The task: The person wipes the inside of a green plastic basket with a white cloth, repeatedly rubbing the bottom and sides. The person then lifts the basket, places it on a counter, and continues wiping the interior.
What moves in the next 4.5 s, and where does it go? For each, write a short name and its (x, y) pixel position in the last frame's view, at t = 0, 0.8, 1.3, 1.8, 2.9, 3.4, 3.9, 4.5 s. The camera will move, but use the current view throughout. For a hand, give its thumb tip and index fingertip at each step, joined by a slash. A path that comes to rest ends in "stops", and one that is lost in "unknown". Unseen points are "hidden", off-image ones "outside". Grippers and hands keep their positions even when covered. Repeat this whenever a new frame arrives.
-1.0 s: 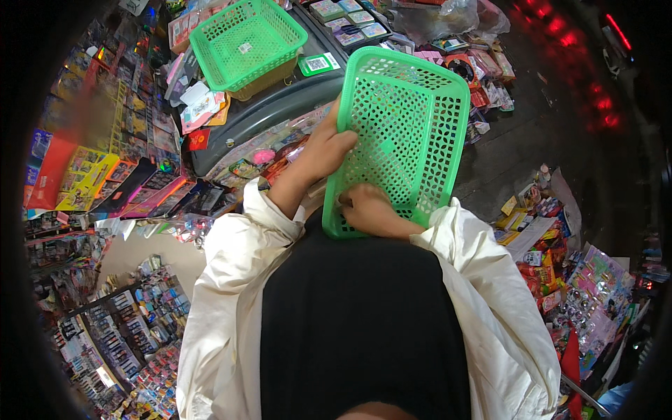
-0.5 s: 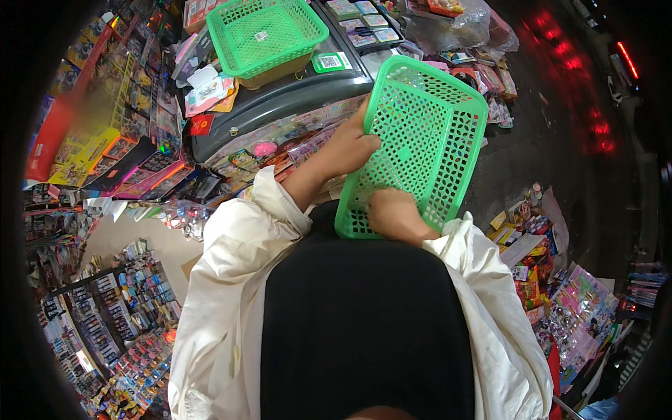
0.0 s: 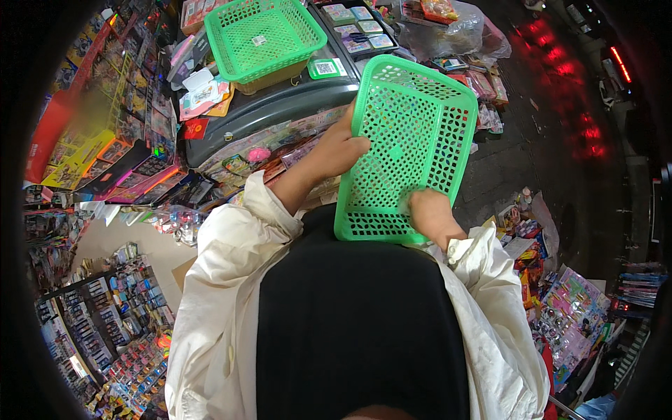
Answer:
green plastic basket: (404, 150) (401, 152) (409, 162) (410, 169) (405, 167) (401, 164) (413, 167) (422, 172)
small white cloth: (406, 199) (390, 142) (395, 103) (366, 166) hidden hidden (435, 133) (426, 164)
left hand: (366, 142)/(372, 96) (355, 147)/(360, 100) (359, 164)/(369, 116) (356, 170)/(367, 124) (351, 171)/(361, 121) (351, 166)/(361, 116) (358, 174)/(375, 120) (378, 176)/(390, 110)
right hand: (418, 210)/(416, 208) (410, 147)/(402, 135) (404, 123)/(401, 110) (368, 167)/(360, 156) (367, 172)/(362, 164) (372, 174)/(368, 170) (438, 150)/(438, 145) (428, 190)/(429, 187)

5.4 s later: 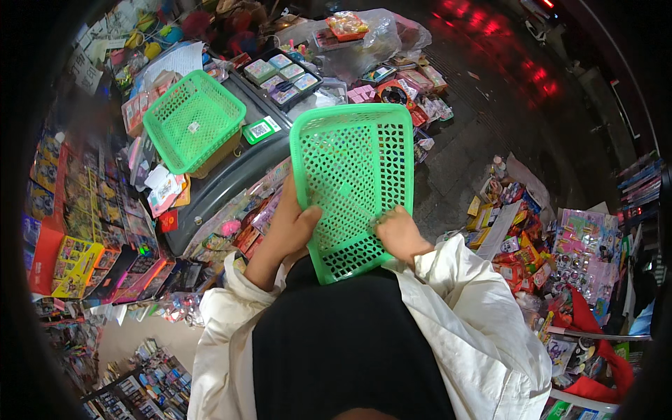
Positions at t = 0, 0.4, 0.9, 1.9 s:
green plastic basket: (352, 190) (348, 184) (345, 178) (391, 179)
small white cloth: (376, 222) (432, 142) (416, 152) (305, 161)
left hand: (312, 210)/(304, 160) (302, 210)/(297, 165) (296, 200)/(279, 152) (326, 222)/(329, 171)
right hand: (385, 233)/(385, 232) (441, 154)/(442, 147) (408, 158)/(413, 144) (322, 172)/(307, 158)

